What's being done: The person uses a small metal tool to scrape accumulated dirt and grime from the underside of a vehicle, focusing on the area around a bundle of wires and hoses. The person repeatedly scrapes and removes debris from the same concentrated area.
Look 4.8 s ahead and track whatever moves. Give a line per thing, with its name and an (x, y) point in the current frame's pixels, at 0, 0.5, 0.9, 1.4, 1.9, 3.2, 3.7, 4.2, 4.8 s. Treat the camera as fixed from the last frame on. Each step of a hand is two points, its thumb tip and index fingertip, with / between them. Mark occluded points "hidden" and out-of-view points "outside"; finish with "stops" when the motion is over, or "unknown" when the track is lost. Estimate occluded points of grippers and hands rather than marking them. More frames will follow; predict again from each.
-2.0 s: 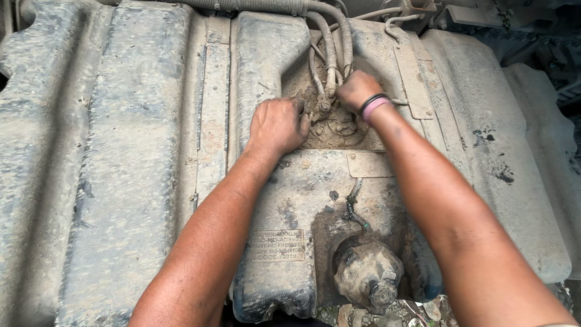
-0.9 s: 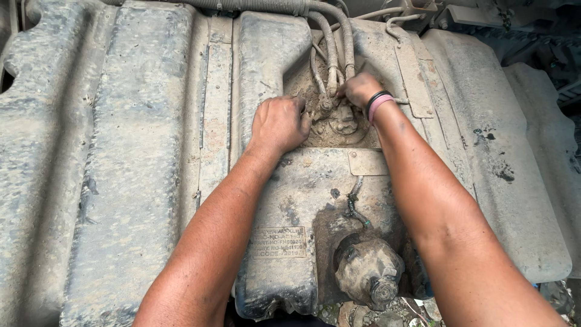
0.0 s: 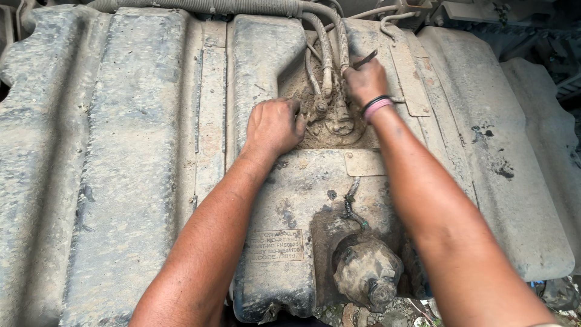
thin flat metal scraper: (356, 65) (353, 66) (347, 70) (348, 64) (345, 78) (342, 101) (345, 91) (341, 92) (333, 100)
right hand: (347, 72)/(349, 69) (348, 71)/(353, 66) (347, 73)/(349, 73) (347, 69)/(346, 72) (344, 83)/(343, 81) (348, 94)/(345, 106) (339, 97)/(335, 106) (335, 94)/(334, 97) (332, 101)/(334, 106)

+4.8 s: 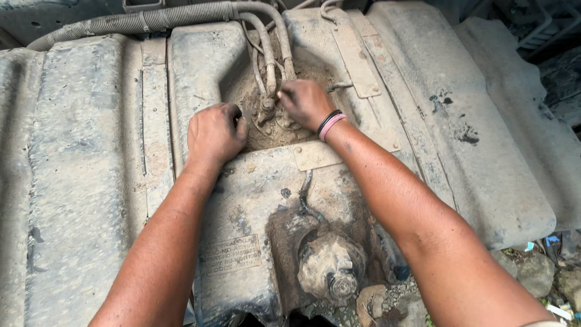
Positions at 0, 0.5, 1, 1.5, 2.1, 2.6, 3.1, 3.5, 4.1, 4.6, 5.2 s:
thin flat metal scraper: (282, 93) (291, 81) (287, 86) (291, 80) (298, 79) (298, 80) (298, 81) (301, 74) (291, 81) (292, 81) (295, 74)
right hand: (281, 93)/(285, 98) (288, 85)/(290, 98) (286, 83)/(283, 90) (286, 84)/(286, 92) (293, 78)/(289, 87) (296, 83)/(295, 94) (291, 86)/(289, 92) (301, 76)/(299, 79) (282, 86)/(283, 91) (287, 89)/(290, 103) (286, 74)/(280, 79)

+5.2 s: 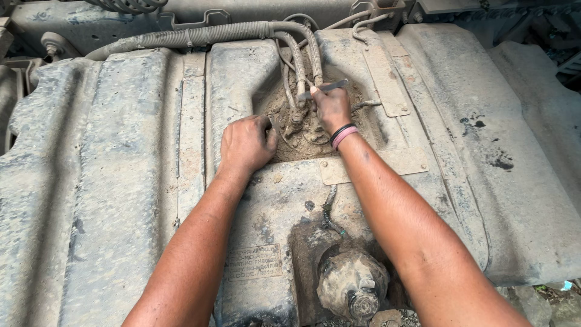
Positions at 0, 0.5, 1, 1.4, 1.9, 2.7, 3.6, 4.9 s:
thin flat metal scraper: (322, 89) (322, 93) (316, 98) (319, 89) (320, 99) (317, 106) (313, 85) (312, 78)
right hand: (314, 89)/(308, 93) (316, 97)/(313, 102) (312, 106)/(311, 110) (310, 92)/(306, 98) (319, 105)/(322, 118) (311, 110)/(310, 109) (309, 98)/(313, 98) (317, 83)/(321, 82)

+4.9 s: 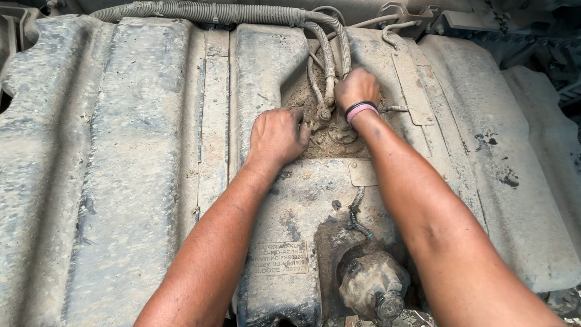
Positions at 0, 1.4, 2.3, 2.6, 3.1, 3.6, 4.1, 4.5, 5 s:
thin flat metal scraper: (343, 79) hidden (357, 69) hidden hidden hidden (348, 89) (355, 62) (355, 58)
right hand: (347, 84)/(350, 85) (351, 92)/(352, 94) (353, 80)/(353, 85) (348, 92)/(350, 97) (350, 94)/(349, 100) (352, 98)/(353, 103) (348, 101)/(350, 108) (351, 71)/(356, 80) (344, 88)/(347, 92)

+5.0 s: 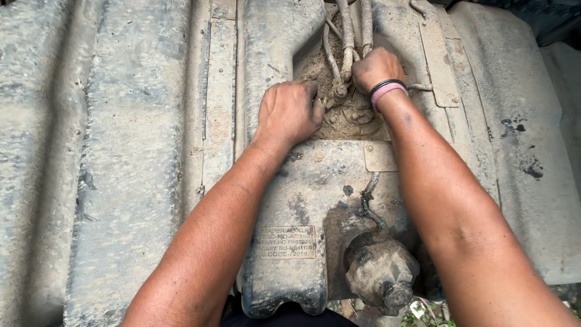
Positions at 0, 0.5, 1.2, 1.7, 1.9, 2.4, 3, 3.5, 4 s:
thin flat metal scraper: (379, 33) (379, 28) (375, 56) (363, 55) (380, 39) (363, 61) (371, 54) (379, 47) (357, 71)
right hand: (364, 67)/(367, 72) (375, 34)/(377, 39) (370, 63)/(373, 59) (355, 58)/(363, 58) (371, 41)/(374, 45) (358, 72)/(366, 80) (356, 74)/(366, 70) (366, 58)/(370, 59) (357, 77)/(362, 81)

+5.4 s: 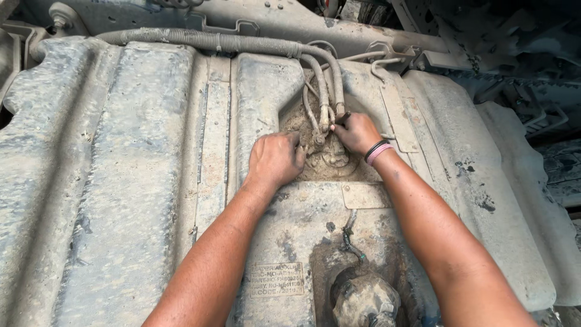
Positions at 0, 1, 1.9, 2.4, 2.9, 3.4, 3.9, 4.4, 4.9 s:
thin flat metal scraper: (340, 122) (340, 110) (352, 91) (342, 101) (336, 133) hidden hidden hidden hidden
right hand: (331, 125)/(335, 126) (336, 116)/(341, 116) (345, 90)/(347, 96) (339, 102)/(341, 107) (333, 136)/(335, 129) (336, 141)/(339, 141) (334, 147)/(341, 146) stops

